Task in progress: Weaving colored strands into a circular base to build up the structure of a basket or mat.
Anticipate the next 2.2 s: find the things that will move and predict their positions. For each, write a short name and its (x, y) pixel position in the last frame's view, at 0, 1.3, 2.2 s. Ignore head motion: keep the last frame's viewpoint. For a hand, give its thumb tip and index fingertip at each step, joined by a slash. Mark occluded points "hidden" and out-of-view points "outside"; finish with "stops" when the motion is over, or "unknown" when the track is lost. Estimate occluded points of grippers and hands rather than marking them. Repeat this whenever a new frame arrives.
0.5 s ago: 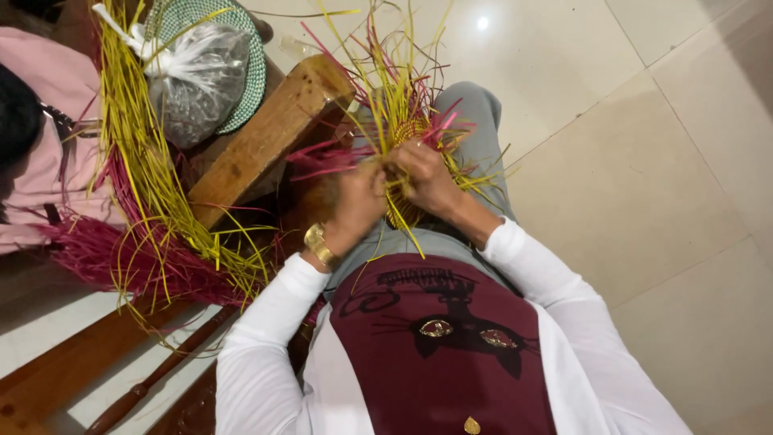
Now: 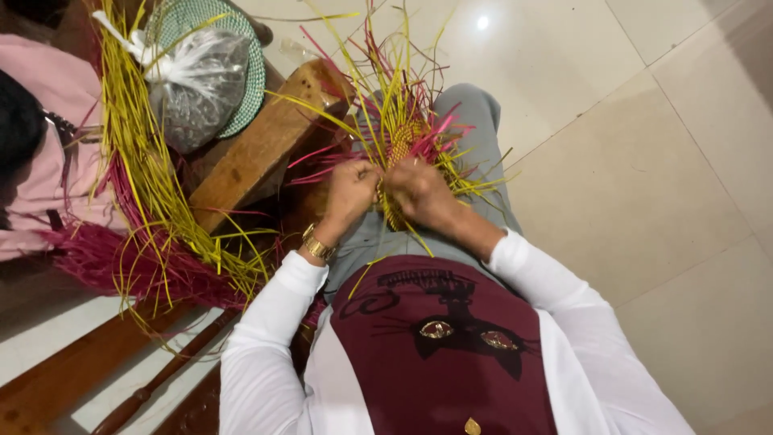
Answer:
yellow and pink woven basket base: (406, 155) (406, 163) (413, 174)
left hand: (375, 176)/(382, 180) (380, 191)/(381, 192) (388, 203)/(394, 192)

